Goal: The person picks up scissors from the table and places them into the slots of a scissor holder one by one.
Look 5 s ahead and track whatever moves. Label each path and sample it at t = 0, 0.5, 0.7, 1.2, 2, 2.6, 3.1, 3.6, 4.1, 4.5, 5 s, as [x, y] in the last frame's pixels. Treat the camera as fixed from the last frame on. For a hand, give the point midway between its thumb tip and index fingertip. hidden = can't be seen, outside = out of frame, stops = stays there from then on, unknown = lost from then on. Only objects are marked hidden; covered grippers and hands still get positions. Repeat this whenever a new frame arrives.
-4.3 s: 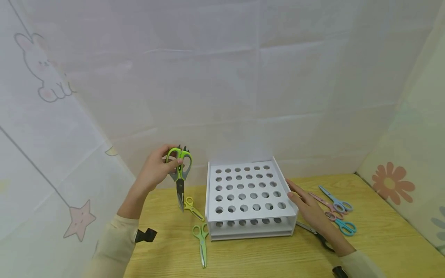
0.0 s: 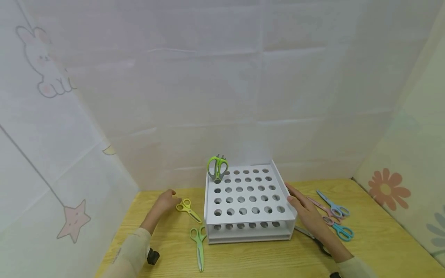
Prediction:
small yellow scissors: [188, 210] [190, 211] [189, 210] [188, 211] [188, 211] [190, 201] [188, 188] [187, 174] [200, 173] [207, 177] [212, 180]
left hand: [181, 198] [185, 208] [185, 209] [187, 207] [186, 208] [191, 197] [189, 183] [187, 171] [198, 169] [207, 171] [216, 174]

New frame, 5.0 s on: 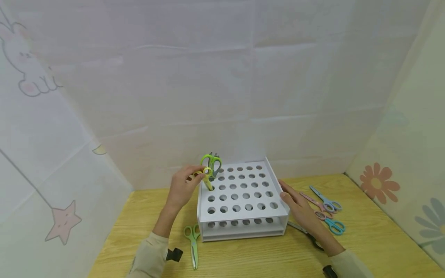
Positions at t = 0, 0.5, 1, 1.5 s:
small yellow scissors: [206, 178] [212, 183] stops
left hand: [209, 172] [217, 180] [218, 183] [212, 177]

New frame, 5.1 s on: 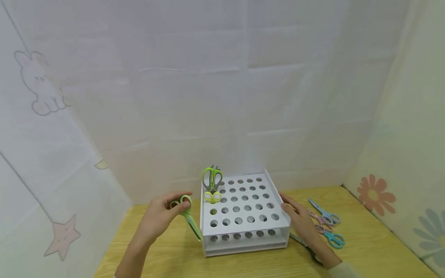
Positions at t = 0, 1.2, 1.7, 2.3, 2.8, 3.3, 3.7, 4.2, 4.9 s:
light green scissors: [188, 215] [205, 200] [210, 206] stops
left hand: [195, 201] [212, 191] [221, 199] [225, 204] [227, 205] [222, 195] [204, 182] [204, 188] [205, 188]
right hand: [286, 199] [286, 199] [286, 198] [286, 198] [286, 198] [286, 198] [288, 197] [301, 196] [327, 200]

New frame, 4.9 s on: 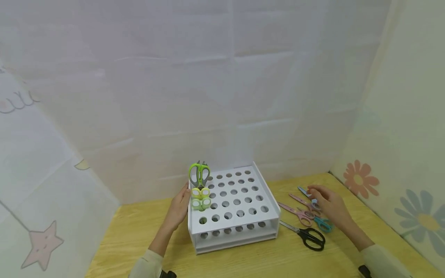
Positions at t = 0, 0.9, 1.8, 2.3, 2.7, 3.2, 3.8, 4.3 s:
pale blue scissors: [311, 198] [313, 198] [317, 196] [318, 191] [317, 187] [315, 188] [306, 176] [289, 159]
right hand: [316, 190] [326, 198] [330, 196] [329, 187] [328, 183] [328, 180] [317, 168] [301, 150]

